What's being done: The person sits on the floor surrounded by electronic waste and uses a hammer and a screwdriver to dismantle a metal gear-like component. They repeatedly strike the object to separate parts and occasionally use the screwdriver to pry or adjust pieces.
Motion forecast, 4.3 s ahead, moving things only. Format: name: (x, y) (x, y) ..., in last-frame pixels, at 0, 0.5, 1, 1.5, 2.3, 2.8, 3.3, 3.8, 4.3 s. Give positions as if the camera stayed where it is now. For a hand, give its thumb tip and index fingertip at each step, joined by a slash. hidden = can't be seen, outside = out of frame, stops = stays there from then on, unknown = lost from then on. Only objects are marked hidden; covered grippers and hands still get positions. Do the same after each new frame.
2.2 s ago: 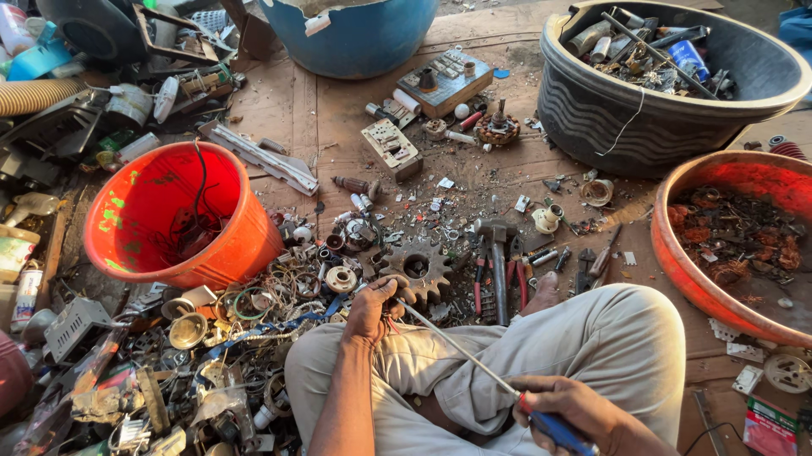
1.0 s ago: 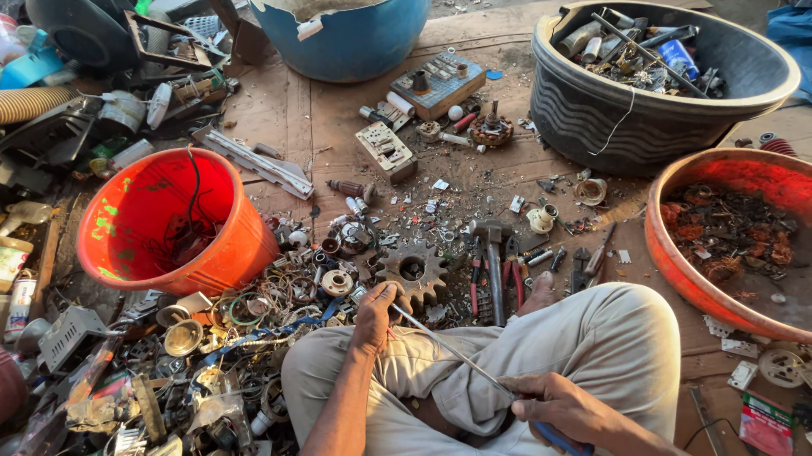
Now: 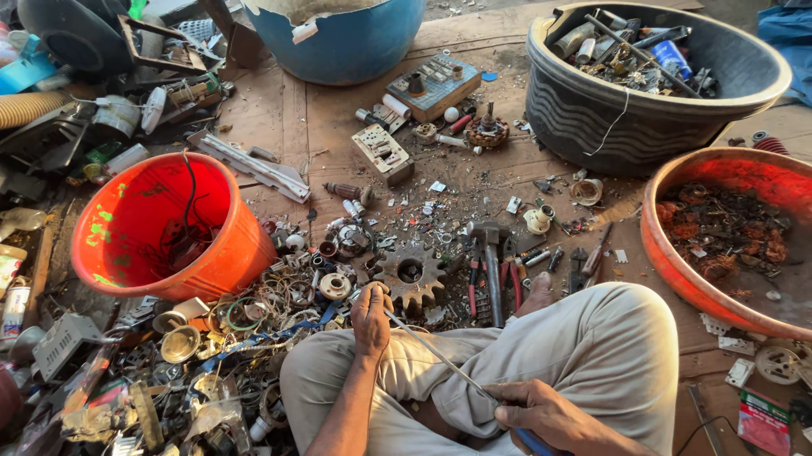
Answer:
long screwdriver with blue and red handle: (469, 381) (467, 366) (467, 357) (457, 357) (470, 364) (455, 371) (452, 363) (502, 260) (453, 241)
small dark metal component: (382, 301) (385, 303) (373, 295) (368, 292) (375, 291) (376, 291) (374, 289) (390, 288) (394, 291)
left hand: (375, 288)/(387, 294) (377, 287)/(386, 291) (357, 283)/(372, 281) (348, 289)/(374, 281) (358, 291)/(382, 279) (361, 289)/(382, 284) (357, 284)/(377, 273) (391, 292)/(396, 279) (403, 295)/(385, 264)
right hand: (501, 419)/(488, 416) (507, 404)/(490, 372) (530, 385)/(502, 380) (517, 415)/(506, 371) (533, 392)/(510, 398) (499, 433)/(495, 387) (504, 424)/(493, 385) (524, 296)/(527, 275) (439, 294)/(440, 279)

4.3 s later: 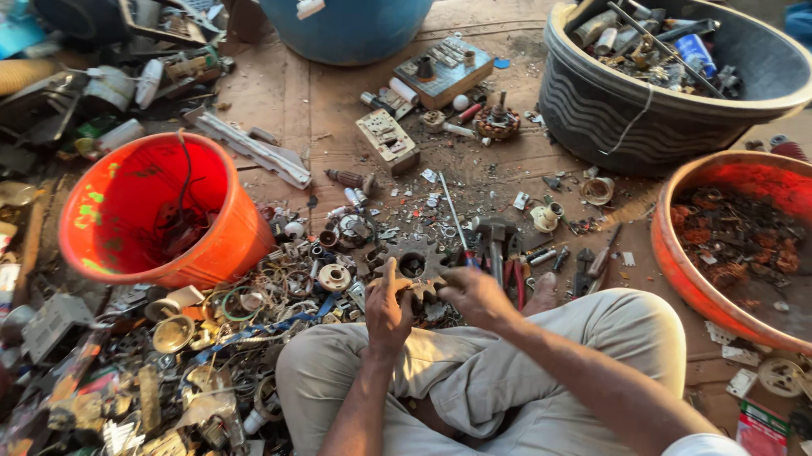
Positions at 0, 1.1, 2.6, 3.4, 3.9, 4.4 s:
metal-handled hammer: (497, 256) (494, 251) (408, 286) (421, 267) (415, 278) (412, 284)
left hand: (407, 290)/(389, 259) (389, 294)/(387, 289) (394, 284)/(387, 285) (380, 282)/(385, 290) (394, 288)/(384, 289) (390, 288)/(385, 293)
right hand: (444, 291)/(445, 275) (484, 280)/(504, 261) (418, 307)/(435, 299) (434, 294)/(442, 286) (427, 300)/(442, 296) (422, 301)/(439, 295)

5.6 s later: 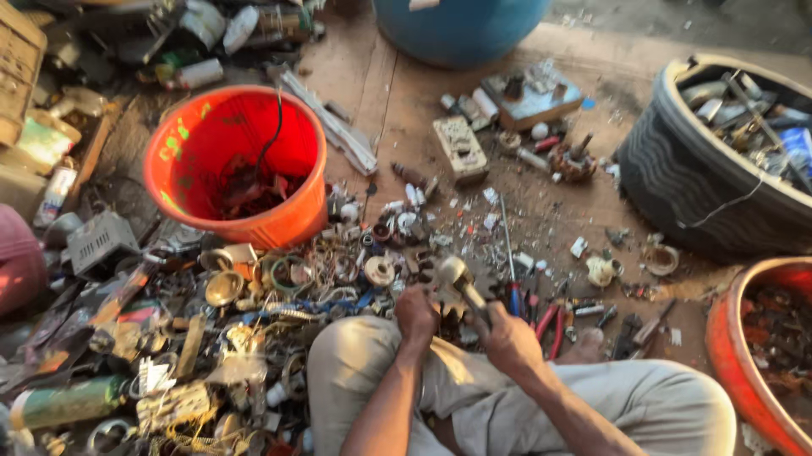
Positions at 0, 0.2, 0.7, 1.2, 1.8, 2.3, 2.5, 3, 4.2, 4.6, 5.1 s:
metal-handled hammer: (471, 296) (556, 278) (501, 265) (473, 279) (485, 306) (486, 359) (493, 365) (495, 376) stops
pliers with red and black handles: (532, 301) (532, 301) (532, 301) (532, 301) (532, 301) (532, 301) (532, 301) (532, 301) (555, 296) (483, 346) (480, 338)
small dark metal component: hidden (426, 290) (425, 286) (426, 287) (429, 285) (439, 311) (450, 322) (437, 310) (431, 312) (424, 311) (430, 315)
left hand: (431, 295)/(427, 293) (429, 294)/(426, 289) (430, 287)/(425, 289) (429, 293)/(425, 290) (434, 290)/(431, 284) (452, 307)/(450, 300) (462, 318)/(462, 310) (448, 306)/(445, 296) (438, 305)/(435, 296) (434, 305)/(431, 298) (439, 308)/(438, 298)
right hand: (472, 319)/(488, 317) (521, 302)/(518, 300) (498, 302)/(504, 304) (479, 311)/(493, 309) (479, 323)/(491, 338) (482, 347)/(492, 345) (502, 315)/(492, 311) (546, 318)/(549, 320) (562, 312)/(564, 313) (492, 391)/(474, 343) (484, 375)/(483, 350)

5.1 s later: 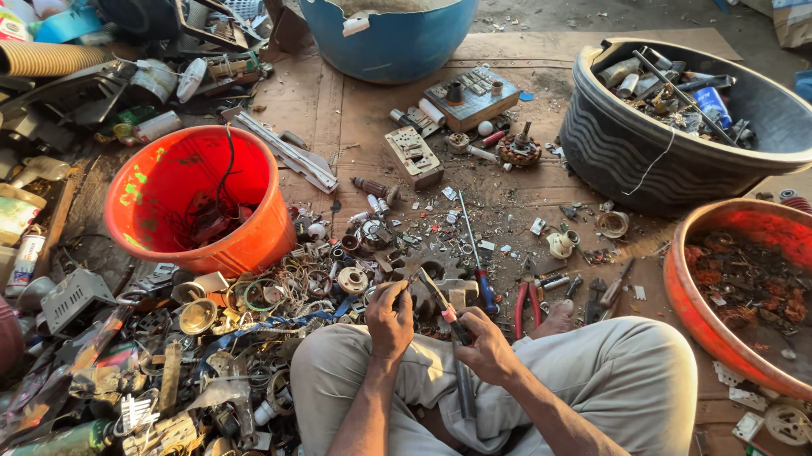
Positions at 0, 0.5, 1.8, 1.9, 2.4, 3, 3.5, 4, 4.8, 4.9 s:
metal-handled hammer: (461, 355) (461, 355) (461, 355) (461, 355) (461, 355) (461, 355) (461, 355) (465, 301) (430, 279) (435, 273)
pliers with red and black handles: (449, 314) (453, 314) (476, 302) (476, 303) (470, 301) (483, 312) (502, 286) stops
small dark metal component: (398, 299) (407, 290) hidden hidden hidden (395, 274) stops
left hand: (406, 291)/(403, 282) (413, 291)/(419, 292) (251, 207)/(235, 185) (181, 164)/(167, 143) (357, 237)/(358, 230) (410, 279)/(411, 273) (402, 282)/(401, 279) (408, 284)/(401, 284) (402, 284)/(398, 286) (401, 285)/(398, 285)
right hand: (458, 348)/(454, 325) (463, 352)/(459, 332) (477, 343)/(464, 326) (478, 343)/(465, 326) (473, 341)/(463, 324) (481, 339)/(483, 323) (468, 307)/(480, 302) (451, 309)/(461, 299) (434, 296)/(442, 281) (436, 294)/(443, 277)

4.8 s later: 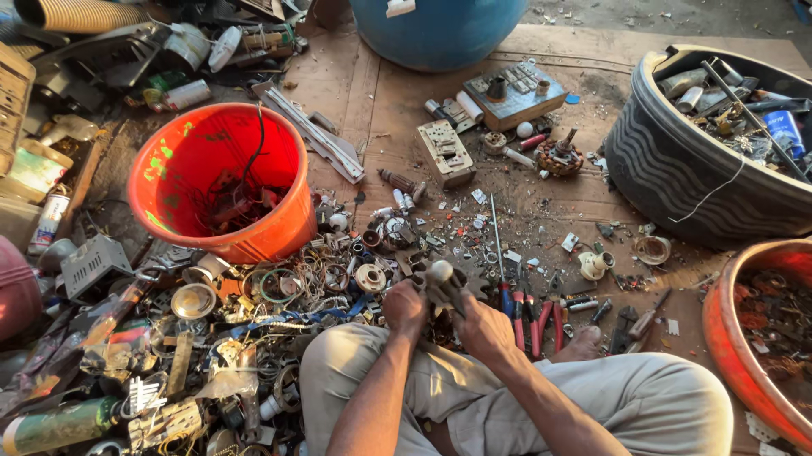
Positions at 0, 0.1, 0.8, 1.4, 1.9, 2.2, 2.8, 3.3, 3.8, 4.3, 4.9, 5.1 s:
metal-handled hammer: (453, 296) (460, 292) (453, 292) (466, 285) (466, 290) (456, 292) (464, 303) (455, 298) (486, 287) (484, 288) (507, 337) (514, 390)
small dark metal component: (419, 285) (419, 285) (416, 284) (415, 284) (413, 284) (410, 285) (420, 288) (407, 283) stops
right hand: (454, 310)/(464, 295) (457, 308)/(466, 291) (452, 307)/(460, 287) (462, 302)/(470, 286) (460, 306)/(467, 285) (451, 309)/(462, 299) (455, 319)/(466, 306) (450, 315)/(461, 293) (468, 306)/(475, 287) (470, 306)/(481, 291) (489, 342)/(489, 340) (497, 379)/(499, 386)

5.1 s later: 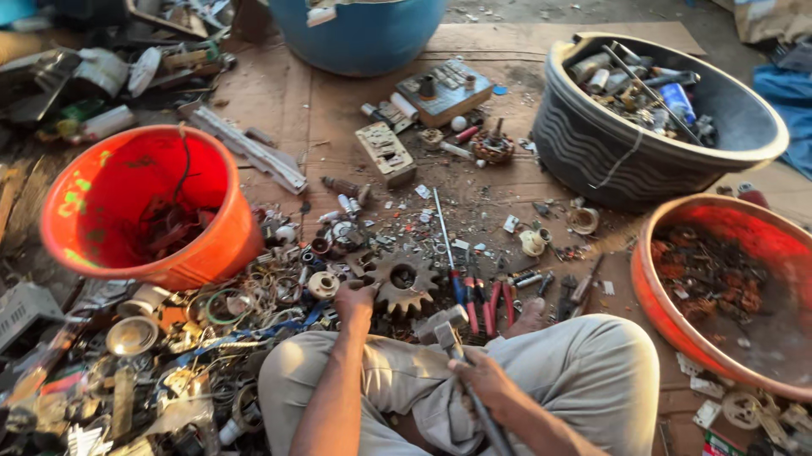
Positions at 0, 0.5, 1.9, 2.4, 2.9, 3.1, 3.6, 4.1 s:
short brownish metal piece: hidden hidden (399, 302) (371, 260) (349, 261) (360, 258) (375, 260) (382, 269)
left hand: (373, 287)/(364, 283) (440, 285)/(438, 287) (402, 313)/(411, 308) (380, 270)/(372, 270) (359, 256)/(355, 253) (381, 264)/(372, 259) (388, 270)/(382, 264) (389, 281)/(388, 273)

